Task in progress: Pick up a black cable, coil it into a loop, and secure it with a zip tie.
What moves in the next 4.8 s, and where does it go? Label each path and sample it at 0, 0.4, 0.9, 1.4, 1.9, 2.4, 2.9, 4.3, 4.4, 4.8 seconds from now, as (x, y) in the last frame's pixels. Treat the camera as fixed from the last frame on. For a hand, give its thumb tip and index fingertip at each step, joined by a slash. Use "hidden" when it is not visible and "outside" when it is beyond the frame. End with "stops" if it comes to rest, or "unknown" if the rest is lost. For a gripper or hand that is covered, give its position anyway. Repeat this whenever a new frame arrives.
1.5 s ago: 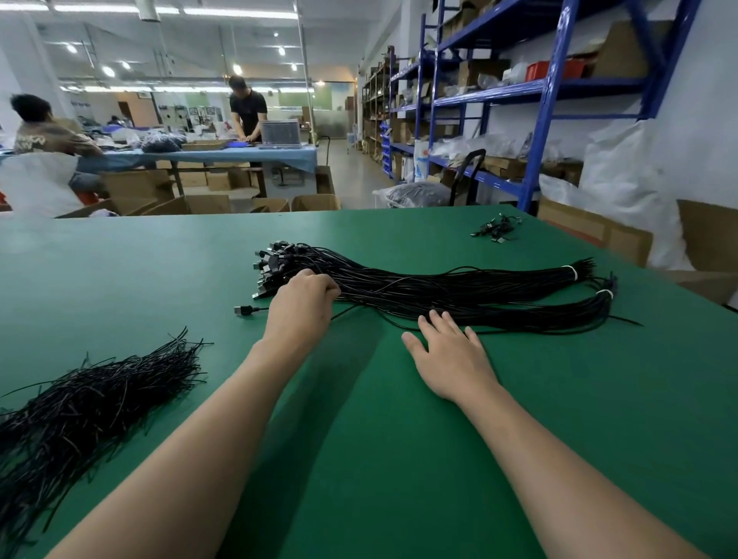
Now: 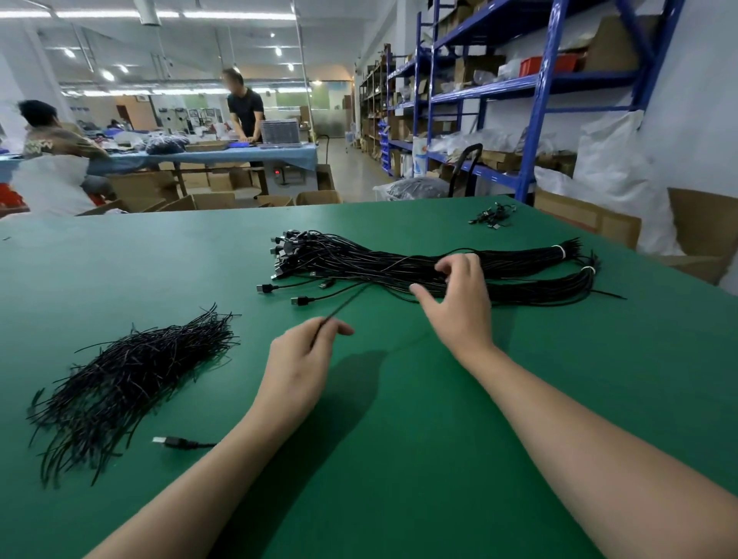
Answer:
black USB cable: (344, 304) (370, 230) (343, 308) (362, 356) (419, 395) (363, 435) (410, 405) (412, 394) (408, 369) (368, 418)
left hand: (331, 320)/(351, 333) (338, 249)/(377, 262) (322, 240)/(326, 247) (366, 402)/(377, 395) (384, 426)/(393, 417) (336, 391)/(325, 401) (379, 440)/(395, 434) (387, 439)/(385, 437) (379, 444)/(363, 444) (357, 421)/(345, 412)
right hand: (415, 283)/(437, 272) (298, 423)/(280, 425) (357, 364)/(372, 415) (370, 395)/(394, 458) (424, 301)/(391, 326) (337, 384)/(351, 482) (411, 345)/(373, 368) (392, 359)/(367, 390) (385, 370)/(366, 401) (353, 443)/(377, 466)

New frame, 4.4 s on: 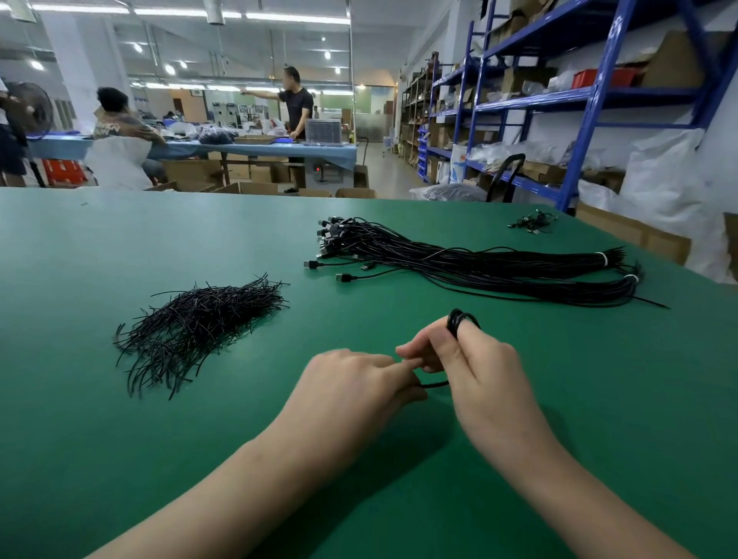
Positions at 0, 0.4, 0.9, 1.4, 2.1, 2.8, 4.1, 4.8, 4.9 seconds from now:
black USB cable: (457, 328) (419, 364) (411, 393) (408, 366) (400, 383) (401, 392) (438, 354) (394, 359) (392, 374)
left hand: (424, 392)/(408, 393) (410, 364)/(396, 359) (415, 390)/(401, 389) (396, 366)/(396, 367) (407, 391)/(400, 380) (402, 399)/(394, 412) (421, 359)/(440, 366) (399, 342)/(397, 363) (395, 339)/(389, 367)
right hand: (437, 325)/(416, 353) (407, 379)/(421, 410) (409, 399)/(406, 429) (401, 377)/(407, 385) (401, 382)/(415, 405) (406, 382)/(405, 388) (446, 325)/(423, 348) (390, 366)/(376, 385) (392, 360)/(376, 389)

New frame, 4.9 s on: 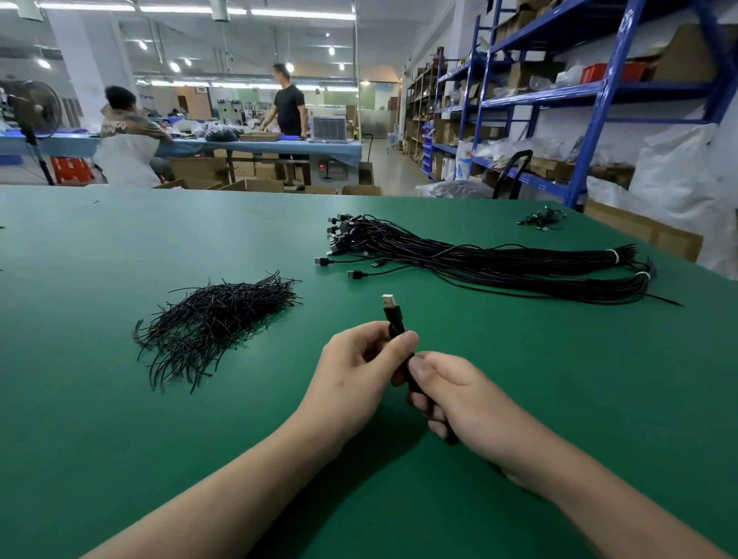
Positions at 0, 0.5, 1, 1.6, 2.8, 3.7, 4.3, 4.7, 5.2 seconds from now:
black USB cable: (409, 369) (422, 379) (429, 345) (428, 348) (454, 350) (435, 359) (430, 351) (427, 346) (408, 352)
black twist tie: hidden hidden hidden hidden (432, 347) (422, 361) (418, 348) (416, 339) (423, 339)
left hand: (412, 335)/(407, 362) (412, 326)/(411, 355) (310, 295)/(293, 304) (244, 316)/(233, 316) (414, 341)/(414, 343) (441, 393)/(443, 347) (439, 375)/(438, 341) (421, 351)/(412, 313) (423, 348)/(414, 322)
right hand: (409, 355)/(394, 384) (410, 350)/(406, 383) (430, 348)/(428, 378) (431, 353)/(424, 382) (451, 331)/(437, 350) (432, 335)/(416, 364) (422, 339)/(412, 370) (428, 338)/(412, 365) (409, 363)/(394, 382)

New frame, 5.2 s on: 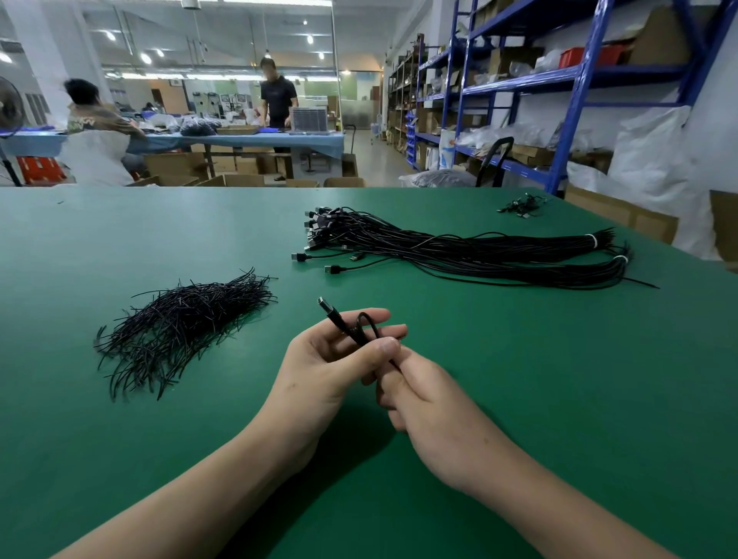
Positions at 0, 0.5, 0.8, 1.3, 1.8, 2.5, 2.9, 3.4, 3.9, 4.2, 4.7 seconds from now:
black USB cable: (378, 350) (376, 359) (367, 343) (389, 343) (384, 350) (383, 356) (385, 358) (383, 362) (381, 366) (389, 370) (397, 353)
black twist tie: (394, 336) (401, 336) (405, 336) (405, 334) (401, 336) (393, 352) (392, 350) (395, 354) (390, 362) (395, 360) (405, 343)
left hand: (393, 346)/(385, 319) (391, 334)/(386, 318) (392, 339)/(396, 324) (383, 346)/(399, 331) (390, 338)/(394, 346) (397, 338)/(387, 368) (392, 345)/(400, 366) (389, 344)/(399, 361) (386, 349)/(389, 371) (390, 354)/(389, 376) (400, 344)/(400, 343)
right hand: (380, 362)/(365, 382) (383, 348)/(360, 361) (389, 342)/(371, 374) (395, 342)/(369, 362) (388, 347)/(370, 375) (397, 350)/(403, 364) (399, 341)/(414, 352) (401, 354)/(404, 363) (392, 369)/(405, 375) (394, 364)/(411, 383) (404, 334)/(388, 360)

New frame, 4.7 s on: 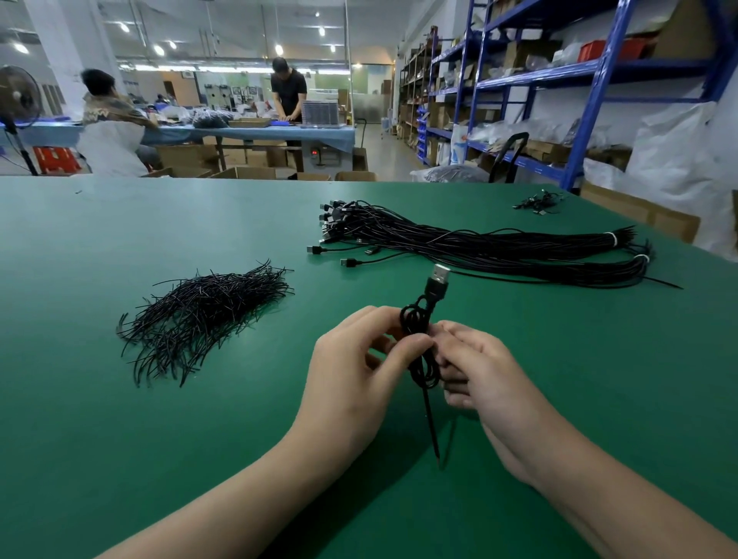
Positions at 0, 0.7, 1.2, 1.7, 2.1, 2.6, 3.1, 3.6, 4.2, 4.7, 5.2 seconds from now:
black USB cable: (421, 346) (426, 356) (445, 344) (422, 339) (439, 328) (426, 350) (428, 335) (422, 346) (403, 341) (500, 321) (630, 354)
black twist tie: (429, 337) hidden hidden (429, 337) (442, 329) (430, 344) (434, 335) (428, 342) (418, 337) (500, 325) (630, 355)
left hand: (425, 337)/(425, 336) (434, 335)/(434, 348) (426, 341)/(428, 335) (433, 339)/(421, 349) (410, 313)/(409, 338) (433, 349)/(422, 356) (407, 315)/(409, 357) (429, 345)/(419, 356) (410, 331)/(408, 352) (396, 328)/(417, 352) (399, 329)/(420, 356)
right hand: (427, 328)/(413, 353) (435, 322)/(458, 358) (435, 335)/(439, 357) (432, 321)/(443, 362) (439, 325)/(444, 355) (433, 324)/(455, 365) (439, 321)/(450, 360) (430, 328)/(442, 366) (409, 343)/(415, 371) (497, 325)/(513, 358) (636, 351)/(691, 377)

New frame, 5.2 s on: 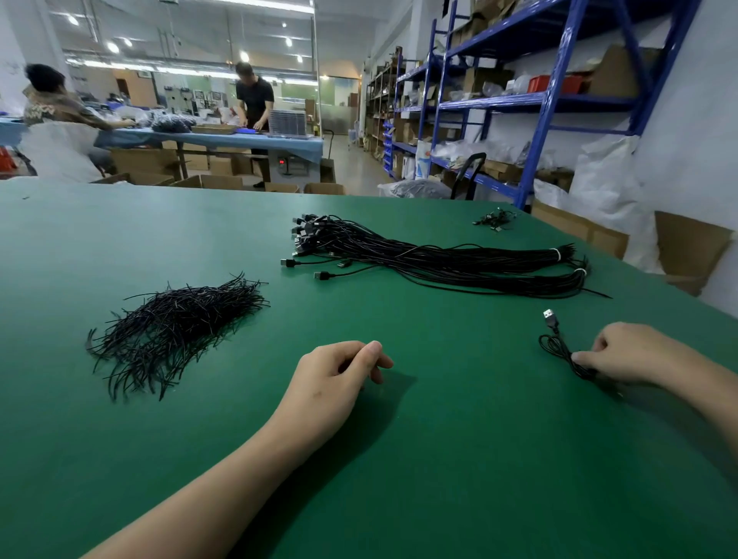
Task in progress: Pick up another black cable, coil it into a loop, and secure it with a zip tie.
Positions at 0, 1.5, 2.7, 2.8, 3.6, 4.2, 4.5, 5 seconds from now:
black USB cable: (570, 356) hidden (564, 342) stops
black USB cable: (355, 271) (394, 284) (341, 211) (374, 192) (404, 179) (382, 279) (415, 338) (387, 336)
left hand: (373, 339)/(392, 363) (346, 283)/(348, 300) (332, 221)/(350, 212) (334, 196)/(353, 187) (386, 217)/(407, 187) (363, 269)/(362, 266) (404, 329)/(405, 334) (394, 337)/(383, 346)
right hand: (574, 354)/(616, 374) (433, 260)/(451, 254) (468, 240)/(473, 240) (472, 227)/(467, 233) (354, 288)/(381, 351) (392, 289)/(416, 341) (434, 229)/(422, 261) (393, 306)/(390, 376)

